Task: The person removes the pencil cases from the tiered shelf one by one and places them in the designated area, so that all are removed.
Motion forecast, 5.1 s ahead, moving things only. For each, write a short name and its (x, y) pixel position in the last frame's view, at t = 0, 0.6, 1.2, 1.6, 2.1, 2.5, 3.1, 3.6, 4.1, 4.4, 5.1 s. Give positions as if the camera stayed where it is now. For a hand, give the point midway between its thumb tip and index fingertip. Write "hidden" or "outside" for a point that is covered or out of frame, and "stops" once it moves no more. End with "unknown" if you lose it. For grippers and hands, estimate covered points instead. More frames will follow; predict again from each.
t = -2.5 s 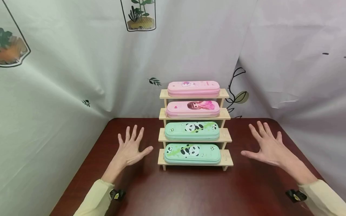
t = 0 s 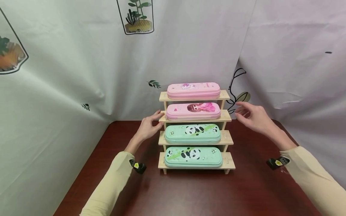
pink pencil case with small white cartoon print: (194, 91) (194, 91) (194, 91) (194, 91) (194, 91) (194, 91) (194, 90) (194, 90) (197, 90) (201, 89) (214, 89)
right hand: (235, 110) (226, 98) (220, 90) (217, 88) (212, 88) (209, 88) (208, 90) (210, 91) (214, 91) (218, 91) (233, 91)

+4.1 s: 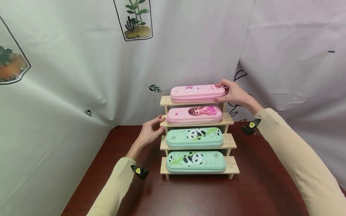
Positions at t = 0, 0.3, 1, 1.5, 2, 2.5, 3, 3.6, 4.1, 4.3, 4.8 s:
pink pencil case with small white cartoon print: (198, 93) (201, 92) (215, 91) (228, 90) (241, 90) (254, 92) (266, 96) (270, 106) (268, 113) (267, 116) (265, 121)
right hand: (215, 94) (218, 93) (234, 93) (250, 93) (265, 95) (278, 98) (291, 103) (294, 114) (292, 122) (290, 124) (287, 129)

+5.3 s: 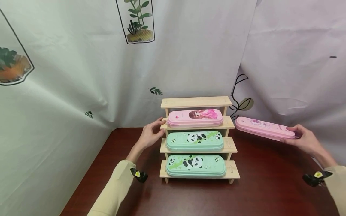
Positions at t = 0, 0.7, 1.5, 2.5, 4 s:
pink pencil case with small white cartoon print: (264, 129) (262, 134) (259, 138) stops
right hand: (286, 138) (284, 143) (279, 146) (279, 145) (239, 123)

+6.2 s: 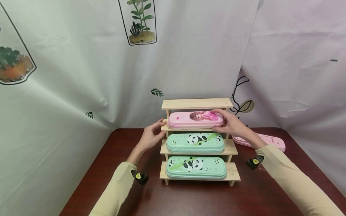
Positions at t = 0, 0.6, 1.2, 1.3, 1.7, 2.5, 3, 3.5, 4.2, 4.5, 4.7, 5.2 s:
pink pencil case with princess girl picture: (196, 119) (196, 120) (197, 120) (197, 120) (199, 119) (206, 118) (213, 118) (224, 118) (239, 120) (246, 121) (251, 122) (263, 126)
right hand: (211, 121) (211, 122) (214, 124) (215, 124) (218, 123) (225, 121) (234, 123) (246, 124) (263, 128) (271, 130) (277, 132) (290, 137)

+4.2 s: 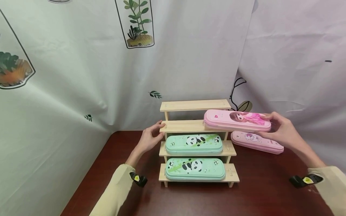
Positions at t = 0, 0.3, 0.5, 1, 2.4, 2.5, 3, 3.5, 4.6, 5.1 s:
pink pencil case with princess girl picture: (237, 121) (244, 121) (249, 122) (261, 126) (279, 138) (278, 140) (273, 147) (268, 151) (265, 154) (264, 154)
right hand: (261, 128) (269, 130) (274, 132) (287, 137) (306, 150) (305, 152) (298, 159) (292, 163) (287, 166) (286, 165)

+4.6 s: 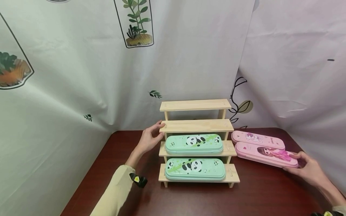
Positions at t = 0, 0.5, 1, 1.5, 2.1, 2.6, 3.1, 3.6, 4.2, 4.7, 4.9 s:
right hand: (289, 167) (287, 166) (287, 167) (288, 167) (283, 158) (251, 152) (234, 149) (226, 147) (220, 147) (216, 147) (214, 147)

